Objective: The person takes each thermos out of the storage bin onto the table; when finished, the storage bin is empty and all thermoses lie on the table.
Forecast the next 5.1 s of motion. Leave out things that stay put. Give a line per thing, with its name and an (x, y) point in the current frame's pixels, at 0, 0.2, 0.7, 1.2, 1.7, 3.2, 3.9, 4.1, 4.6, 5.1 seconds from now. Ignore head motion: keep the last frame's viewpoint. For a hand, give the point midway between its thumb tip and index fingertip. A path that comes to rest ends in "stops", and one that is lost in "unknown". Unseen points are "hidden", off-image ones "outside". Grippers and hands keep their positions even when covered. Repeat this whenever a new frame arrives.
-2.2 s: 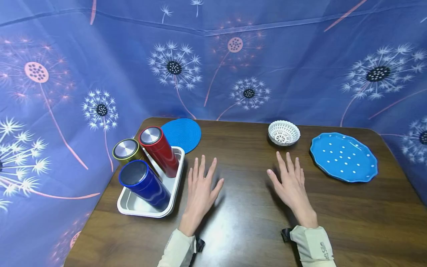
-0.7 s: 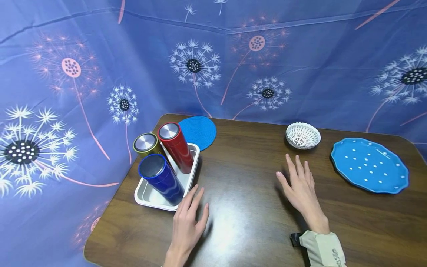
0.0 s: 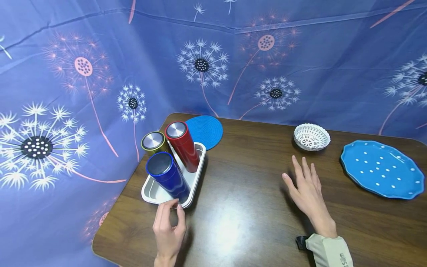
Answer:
red thermos: (183, 146) (183, 146) (183, 146) (183, 146) (183, 146) (183, 146) (184, 147) (184, 148) (186, 146) (184, 134)
left hand: (181, 205) (166, 203) (143, 194) (146, 187) stops

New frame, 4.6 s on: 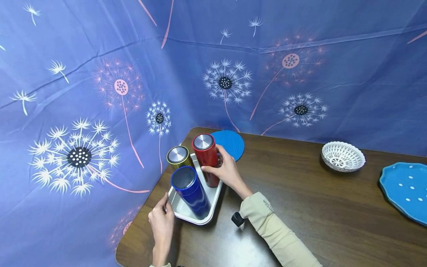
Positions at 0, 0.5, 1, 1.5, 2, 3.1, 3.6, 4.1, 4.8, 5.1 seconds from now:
red thermos: (207, 159) (207, 148) (216, 146) (245, 156) (279, 163) (339, 183) (342, 185) stops
right hand: (209, 157) (208, 146) (218, 145) (247, 155) (281, 163) (347, 180) (350, 183) (351, 183) (359, 190) (360, 204)

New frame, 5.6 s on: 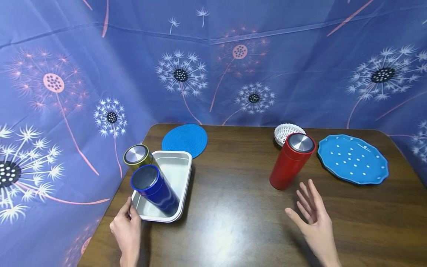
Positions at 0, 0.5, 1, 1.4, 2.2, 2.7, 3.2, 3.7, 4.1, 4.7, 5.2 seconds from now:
blue thermos: (155, 190) (155, 190) (155, 190) (155, 190) (155, 190) (155, 190) (154, 190) (154, 190) (150, 187) (147, 184) (158, 180)
right hand: (303, 195) (278, 190) (251, 182) (230, 178) (199, 177) (174, 180) (159, 187) (156, 189) (152, 186) (150, 184) (162, 181)

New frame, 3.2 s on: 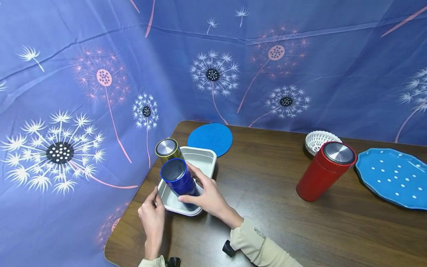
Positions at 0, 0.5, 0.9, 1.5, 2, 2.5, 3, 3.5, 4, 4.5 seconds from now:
blue thermos: (180, 184) (180, 184) (177, 180) (175, 177) (185, 175) (207, 174) (231, 174) (257, 173) (277, 171) (279, 169)
right hand: (185, 181) (183, 183) (180, 179) (179, 177) (190, 176) (213, 176) (237, 173) (264, 172) (286, 170) (288, 169)

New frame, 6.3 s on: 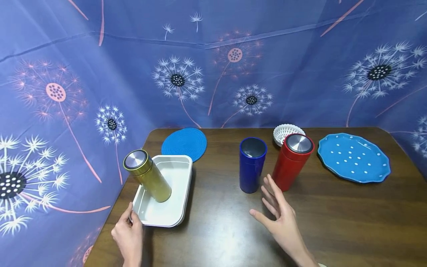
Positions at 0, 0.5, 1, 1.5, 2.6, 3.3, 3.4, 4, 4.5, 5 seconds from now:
gold thermos: (148, 175) (148, 175) (148, 175) (148, 175) (148, 175) (146, 176) (145, 175) (143, 172) (148, 169) (166, 164)
right hand: (264, 194) (244, 199) (221, 187) (198, 176) (153, 164) (146, 170) (146, 170) (142, 167) (148, 164) (167, 160)

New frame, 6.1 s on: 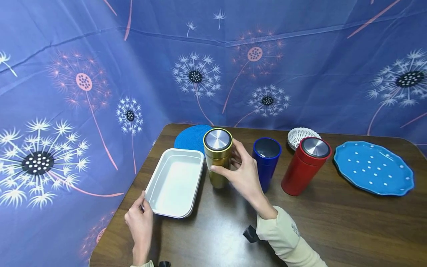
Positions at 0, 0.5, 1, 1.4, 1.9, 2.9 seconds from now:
gold thermos: (218, 157) (224, 161) stops
right hand: (221, 153) (228, 157) (229, 157) (229, 158) (229, 158) (232, 164)

